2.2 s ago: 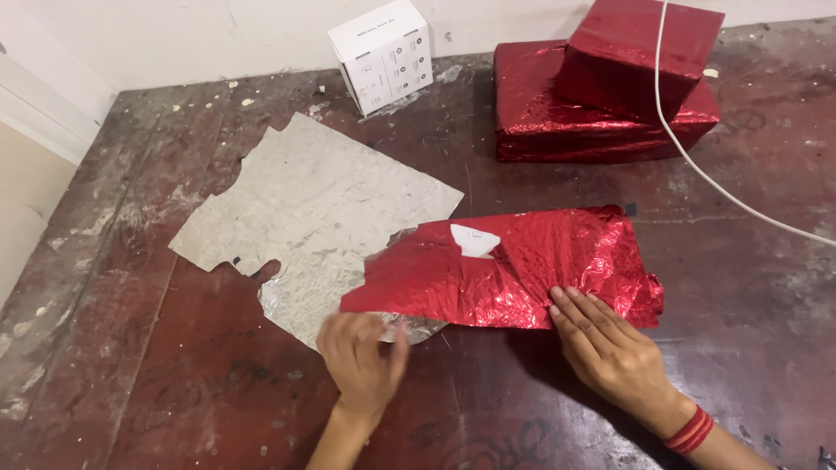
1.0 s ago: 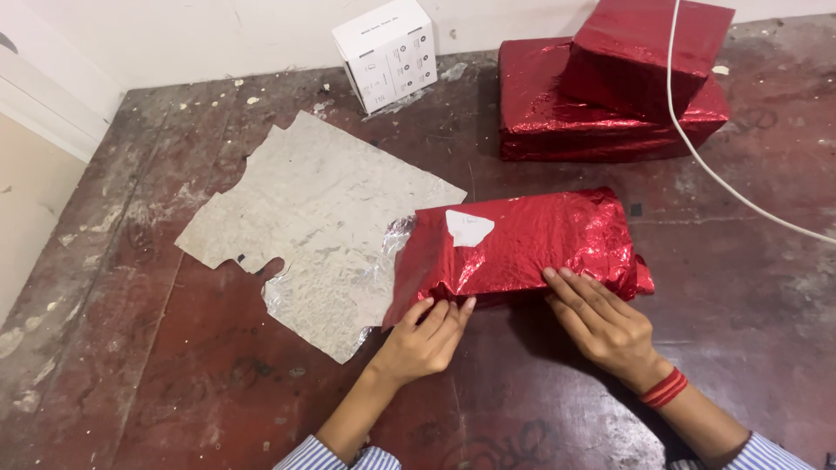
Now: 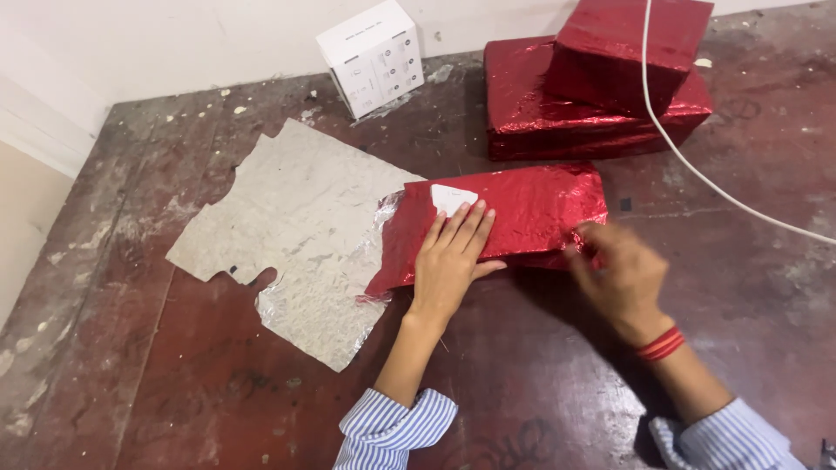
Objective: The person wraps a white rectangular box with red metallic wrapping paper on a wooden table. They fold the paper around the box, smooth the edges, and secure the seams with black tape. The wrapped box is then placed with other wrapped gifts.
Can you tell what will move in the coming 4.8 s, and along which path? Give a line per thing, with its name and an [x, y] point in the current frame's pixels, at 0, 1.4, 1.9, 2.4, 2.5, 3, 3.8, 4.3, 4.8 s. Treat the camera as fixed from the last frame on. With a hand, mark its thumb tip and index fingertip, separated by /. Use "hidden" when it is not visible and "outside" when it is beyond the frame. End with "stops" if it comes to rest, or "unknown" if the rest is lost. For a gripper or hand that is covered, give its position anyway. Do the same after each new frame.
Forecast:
long box in red metallic wrapping paper: [507, 219] [504, 219] [502, 217] [507, 216] [504, 216] [525, 235] [545, 266] stops
left hand: [502, 262]/[487, 208] [504, 262]/[485, 210] [506, 260]/[493, 214] [506, 258]/[493, 218] [504, 262]/[493, 218] [465, 272]/[485, 223] [500, 302]/[507, 218] [516, 286]/[504, 229] [513, 290]/[501, 235]
right hand: [569, 241]/[586, 228] [566, 248]/[572, 224] [544, 257]/[541, 240] [528, 263]/[483, 178] [531, 259]/[481, 178] [535, 250]/[506, 179] [578, 284]/[566, 232] [588, 274]/[574, 222] [775, 344]/[810, 341]

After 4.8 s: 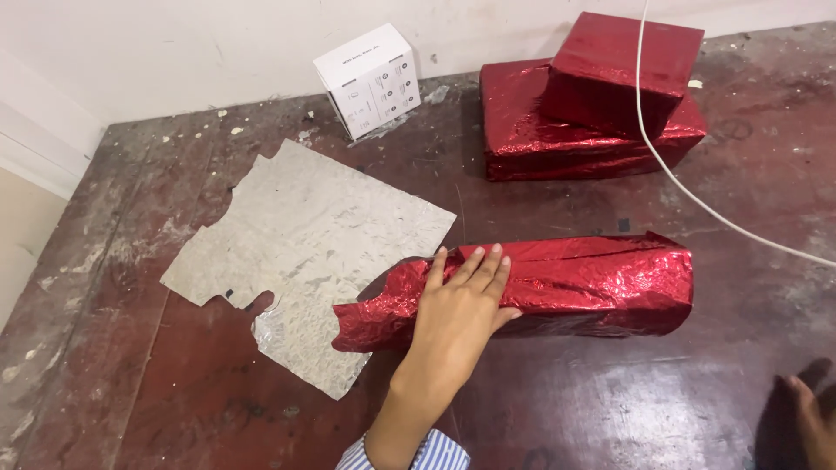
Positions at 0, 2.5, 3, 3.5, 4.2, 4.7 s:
piece of black tape: hidden hidden [802, 383] [605, 298] [544, 258] [538, 258]

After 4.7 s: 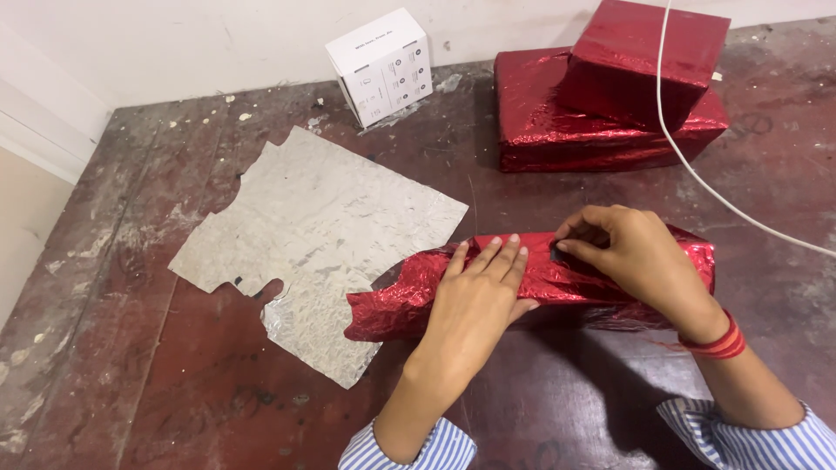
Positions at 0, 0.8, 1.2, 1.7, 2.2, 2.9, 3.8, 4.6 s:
left hand: [531, 304]/[518, 249] [532, 304]/[519, 249] [532, 304]/[519, 249] [532, 304]/[519, 248] [533, 304]/[519, 249] [531, 305]/[518, 249] [531, 304]/[516, 248] [576, 296]/[565, 234]
right hand: [565, 247]/[566, 233] [587, 251]/[572, 216] [587, 254]/[583, 241] [585, 254]/[585, 233] [561, 255]/[562, 243] [584, 273]/[551, 251] [620, 266]/[590, 242] [608, 322]/[618, 219]

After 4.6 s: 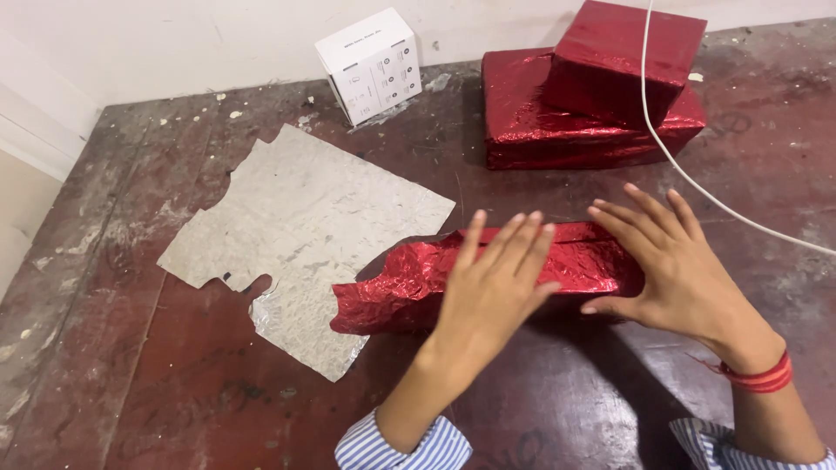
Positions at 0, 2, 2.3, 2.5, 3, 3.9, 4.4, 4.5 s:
left hand: [557, 286]/[545, 226] [614, 302]/[593, 235] [615, 303]/[594, 236] [615, 303]/[594, 236] [615, 304]/[594, 235] [614, 309]/[594, 237] [624, 310]/[592, 239] [624, 310]/[591, 239]

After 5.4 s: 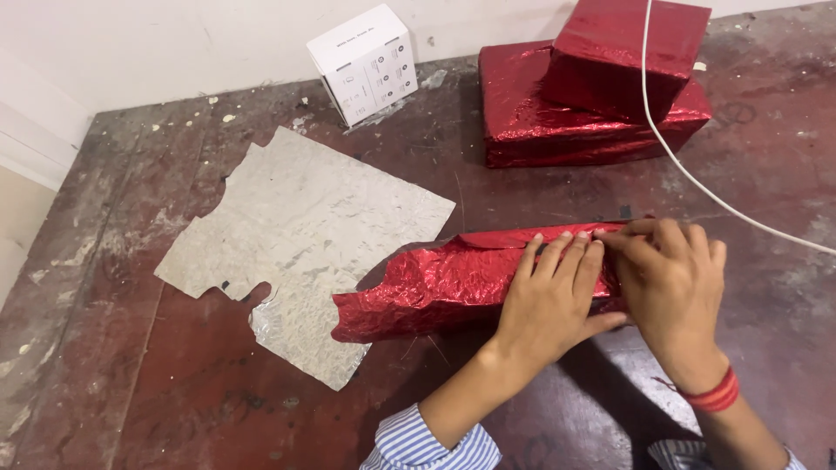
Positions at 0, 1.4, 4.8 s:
long box in red metallic wrapping paper: [539, 277] [540, 267] [570, 258]
left hand: [623, 320]/[593, 239] [461, 243]/[440, 194] [496, 260]/[500, 238]
right hand: [616, 255]/[608, 234] [568, 303]/[560, 187] [782, 397]/[810, 382]

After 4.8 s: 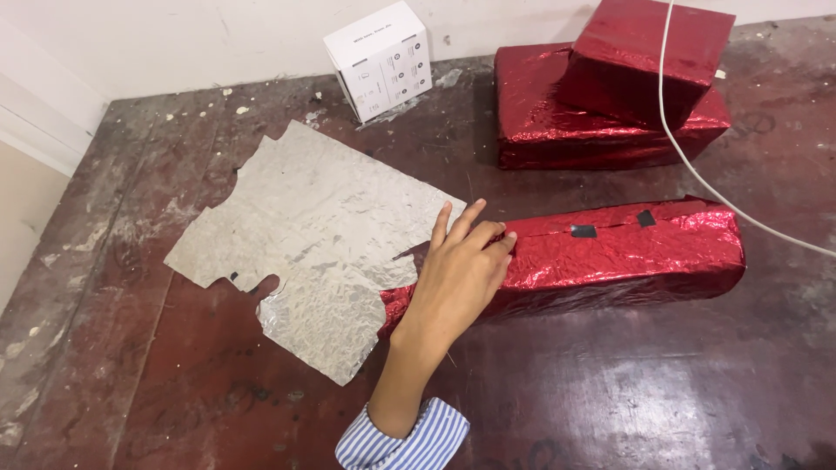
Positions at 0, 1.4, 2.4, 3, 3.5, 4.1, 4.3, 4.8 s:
piece of black tape: hidden [535, 271] [564, 235] [529, 231] [526, 233] [534, 233] [531, 233] [526, 233]
strip of black tape: hidden hidden hidden [568, 203] [575, 203] [576, 204] [577, 204] [571, 230]
left hand: [507, 259]/[512, 238] [521, 276]/[521, 266] [512, 257]/[512, 229] [501, 253]/[510, 236] [500, 254]/[509, 236] [501, 246]/[520, 217] [511, 249]/[517, 229] [509, 249]/[509, 237]
right hand: [795, 408]/[824, 394] [668, 288]/[665, 279] [598, 237]/[620, 216] [545, 221]/[561, 195] [560, 219]/[572, 198] [564, 221]/[574, 200] [565, 223]/[573, 201] [572, 239]/[574, 211]

